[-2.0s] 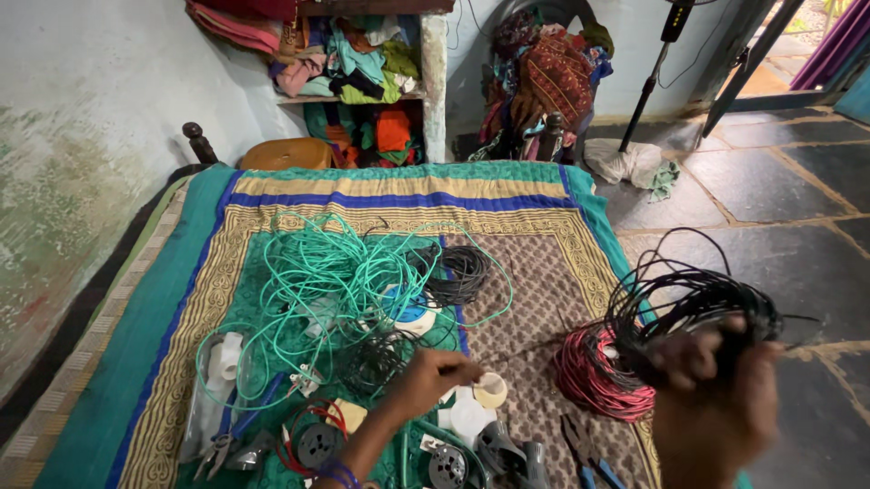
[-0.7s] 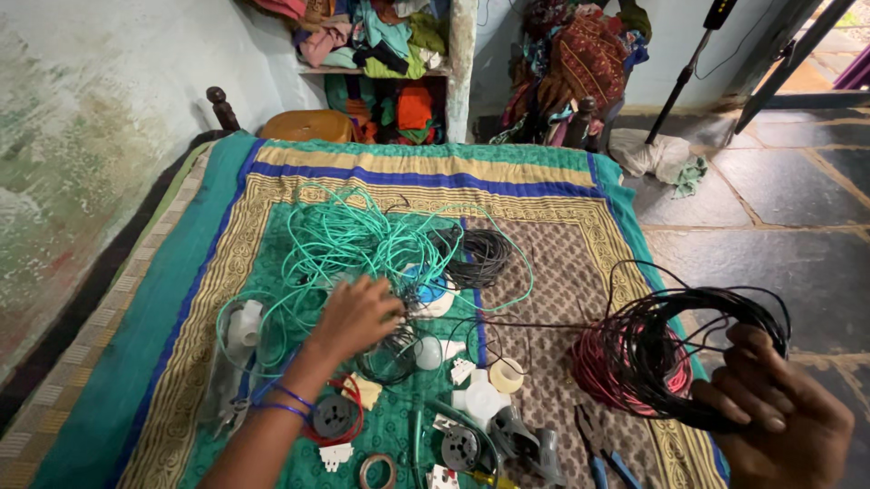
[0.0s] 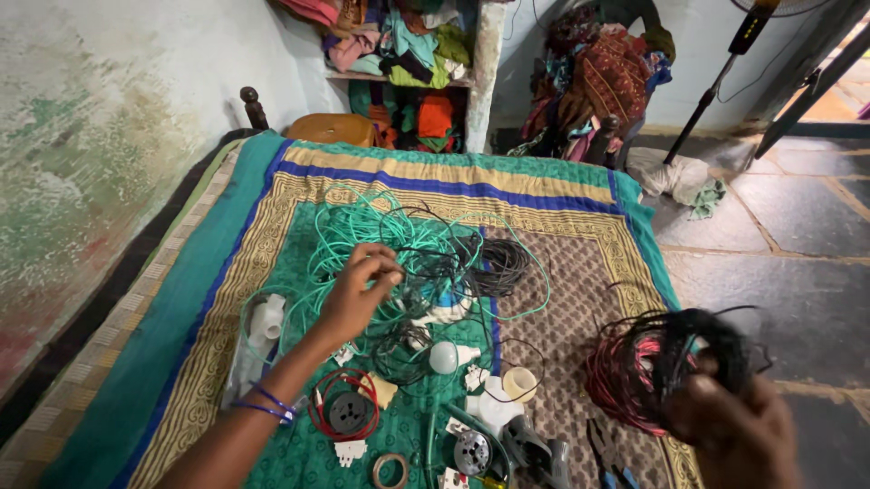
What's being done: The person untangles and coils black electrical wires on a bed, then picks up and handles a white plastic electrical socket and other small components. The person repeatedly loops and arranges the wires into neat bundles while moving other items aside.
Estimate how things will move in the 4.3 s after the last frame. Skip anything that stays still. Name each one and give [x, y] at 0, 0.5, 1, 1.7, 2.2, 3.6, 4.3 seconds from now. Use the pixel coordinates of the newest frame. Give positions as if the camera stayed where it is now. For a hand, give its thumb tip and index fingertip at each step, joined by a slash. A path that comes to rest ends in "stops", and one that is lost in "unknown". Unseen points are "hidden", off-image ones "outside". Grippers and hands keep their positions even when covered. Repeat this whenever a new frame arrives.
black electrical wire: [687, 360] [673, 386] [782, 424] [655, 383] [656, 386] [457, 414] [545, 360]
left hand: [400, 276]/[396, 274] [234, 177]/[232, 179] [101, 150]/[96, 152] [541, 296]/[548, 331] [551, 345]/[556, 344] [372, 387]/[370, 381] [359, 363]/[372, 373]
right hand: [702, 379]/[698, 359] [707, 409]/[697, 402] [792, 397]/[771, 405] [690, 376]/[677, 399] [774, 378]/[725, 392] [507, 433]/[488, 441] [652, 342]/[623, 351]

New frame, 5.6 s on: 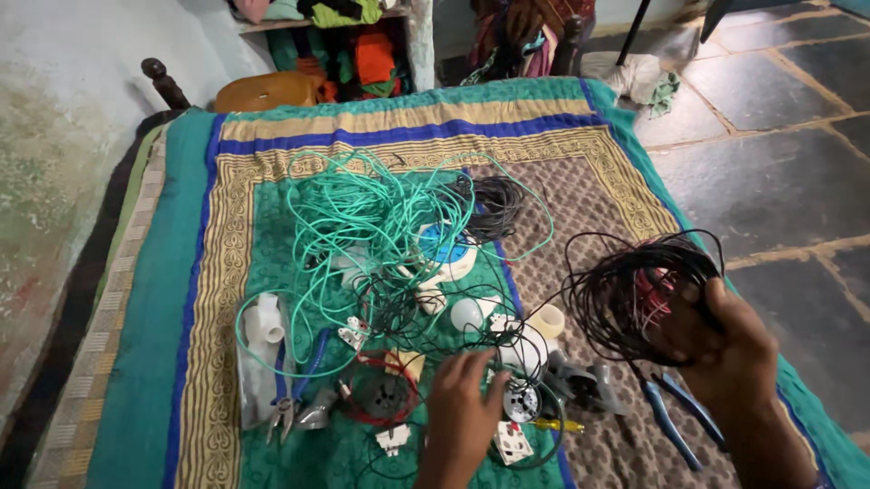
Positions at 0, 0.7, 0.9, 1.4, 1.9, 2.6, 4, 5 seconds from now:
black electrical wire: [632, 292] [783, 289] [738, 276] [617, 276] [577, 298] [427, 342] [421, 347] [393, 359]
left hand: [505, 373]/[489, 353] [496, 328]/[494, 322] [479, 328]/[478, 322] [407, 343]/[409, 337] [428, 380]/[414, 363] [442, 378]/[432, 366] [429, 381]/[428, 366] [438, 380]/[435, 362]
right hand: [724, 283]/[692, 300] outside [744, 302]/[740, 311] [576, 310]/[590, 299] [556, 335]/[577, 305] [486, 344]/[486, 326] [489, 332]/[493, 299] [436, 360]/[420, 349]

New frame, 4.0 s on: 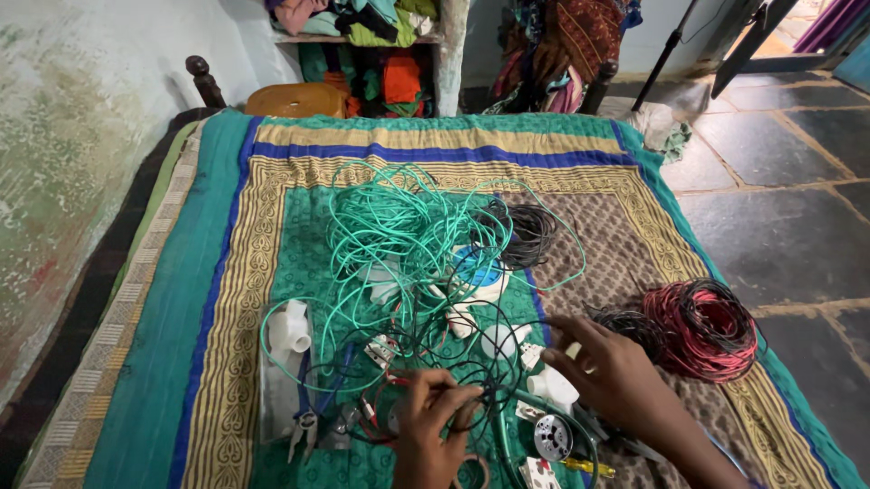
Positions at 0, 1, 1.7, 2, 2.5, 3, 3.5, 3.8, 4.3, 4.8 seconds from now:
black electrical wire: [469, 369] [443, 380] [464, 389] [467, 382] [469, 379] [465, 383] [458, 386] [466, 386] [499, 366] [556, 357]
left hand: [474, 407]/[476, 390] [483, 406]/[479, 386] [466, 400]/[460, 378] [492, 413]/[471, 414] [451, 389]/[451, 382] [450, 390]/[440, 389] [431, 378]/[423, 365] [425, 373]/[425, 374] [442, 364]/[451, 362] [539, 343]/[530, 347]
right hand: [543, 360]/[544, 327] [496, 386]/[482, 372] [515, 411]/[511, 399] [519, 369]/[509, 364] [531, 334]/[522, 337] [512, 362]/[534, 318] [492, 398]/[488, 383] [516, 399]/[510, 388] [554, 405]/[536, 393] [596, 370]/[588, 362]

